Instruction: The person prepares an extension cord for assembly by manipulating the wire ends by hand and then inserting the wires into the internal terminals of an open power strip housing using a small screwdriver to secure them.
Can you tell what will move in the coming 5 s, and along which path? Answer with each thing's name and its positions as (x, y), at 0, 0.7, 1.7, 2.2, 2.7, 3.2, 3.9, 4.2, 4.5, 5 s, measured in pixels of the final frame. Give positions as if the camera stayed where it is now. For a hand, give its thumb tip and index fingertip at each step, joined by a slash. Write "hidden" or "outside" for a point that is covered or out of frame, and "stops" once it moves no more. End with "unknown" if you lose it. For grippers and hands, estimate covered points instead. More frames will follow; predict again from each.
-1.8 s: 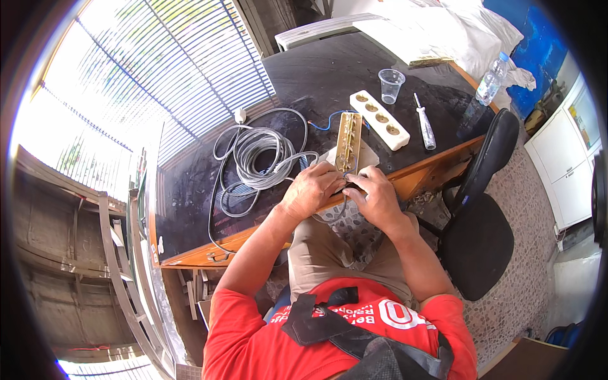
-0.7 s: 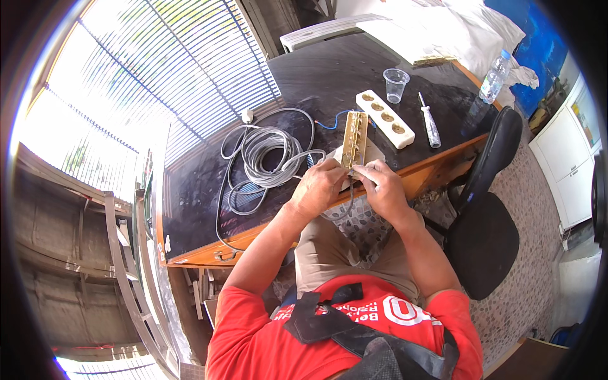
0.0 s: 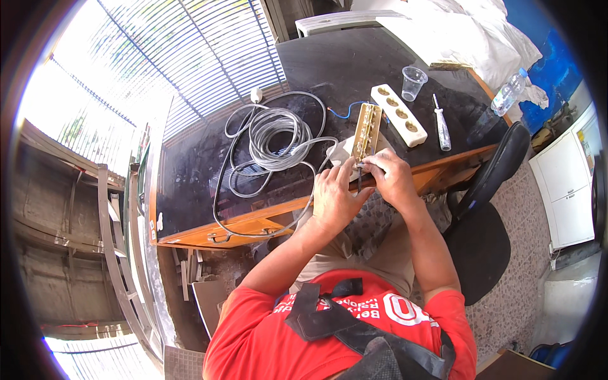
small clear-handled screwdriver: (442, 125) (442, 125) (442, 125) (442, 125) (442, 125) (442, 125) (441, 124) (452, 127) (438, 141) (414, 140)
right hand: (368, 166)/(366, 159) (368, 164)/(368, 159) (375, 168)/(370, 161) (373, 167)/(370, 162) (370, 164)/(370, 162) (371, 162)/(369, 159) (436, 139)/(449, 132) (464, 140)/(474, 133) (472, 134)/(480, 116) (439, 130)/(445, 107)

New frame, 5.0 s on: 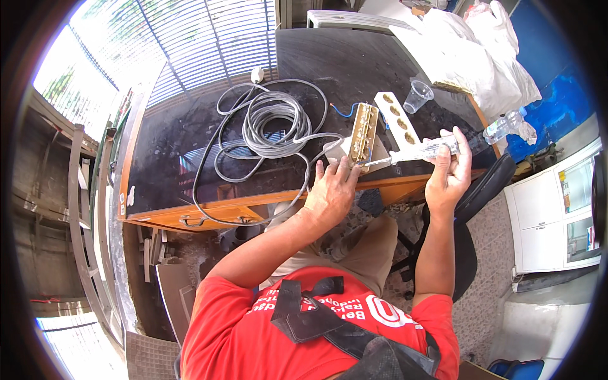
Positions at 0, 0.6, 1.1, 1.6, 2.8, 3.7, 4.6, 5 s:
small clear-handled screwdriver: (416, 153) (413, 151) (392, 144) (404, 148) (404, 147) (402, 151) (410, 150) (409, 149)
right hand: (443, 148)/(452, 129) (438, 146)/(445, 127) (407, 135)/(414, 111) (425, 139)/(434, 115) (421, 139)/(428, 117) (418, 142)/(424, 120) (432, 142)/(438, 121) (429, 142)/(438, 120)

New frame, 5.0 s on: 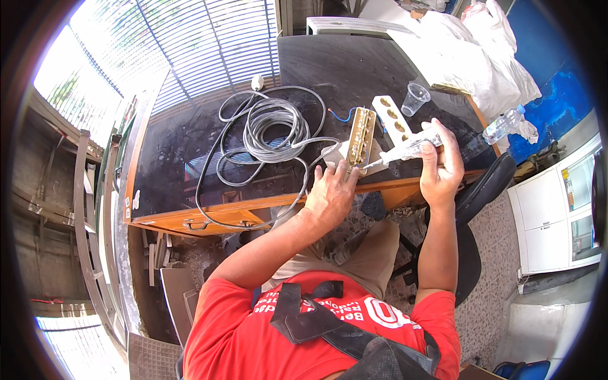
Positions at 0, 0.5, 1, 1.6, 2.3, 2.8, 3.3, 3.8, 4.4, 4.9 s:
small clear-handled screwdriver: (403, 150) (398, 152) (384, 155) (396, 148) (389, 139) (392, 143) (383, 139) (378, 138) (383, 138) (376, 140)
right hand: (423, 143)/(431, 121) (414, 146)/(421, 123) (395, 152)/(398, 129) (417, 136)/(424, 114) (399, 118)/(409, 94) (403, 125)/(410, 98) (391, 121)/(397, 91) (382, 114)/(383, 87) (386, 121)/(392, 90) (379, 121)/(382, 91)

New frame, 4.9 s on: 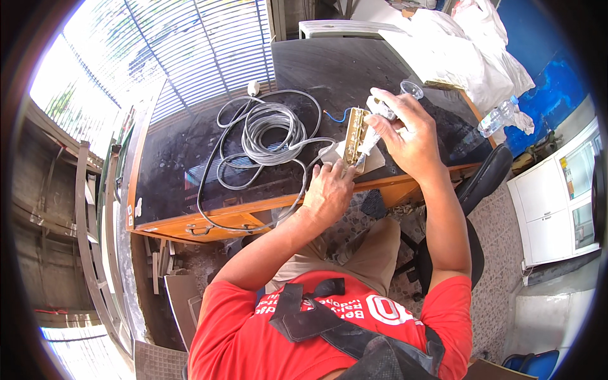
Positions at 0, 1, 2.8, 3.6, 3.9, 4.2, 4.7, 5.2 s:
right hand: (372, 119)/(373, 90) (354, 117)/(358, 90) (364, 123)/(366, 93) (370, 124)/(368, 97) (377, 116)/(373, 92) (374, 118)/(374, 94) (372, 114)/(374, 90) (369, 116)/(371, 87)

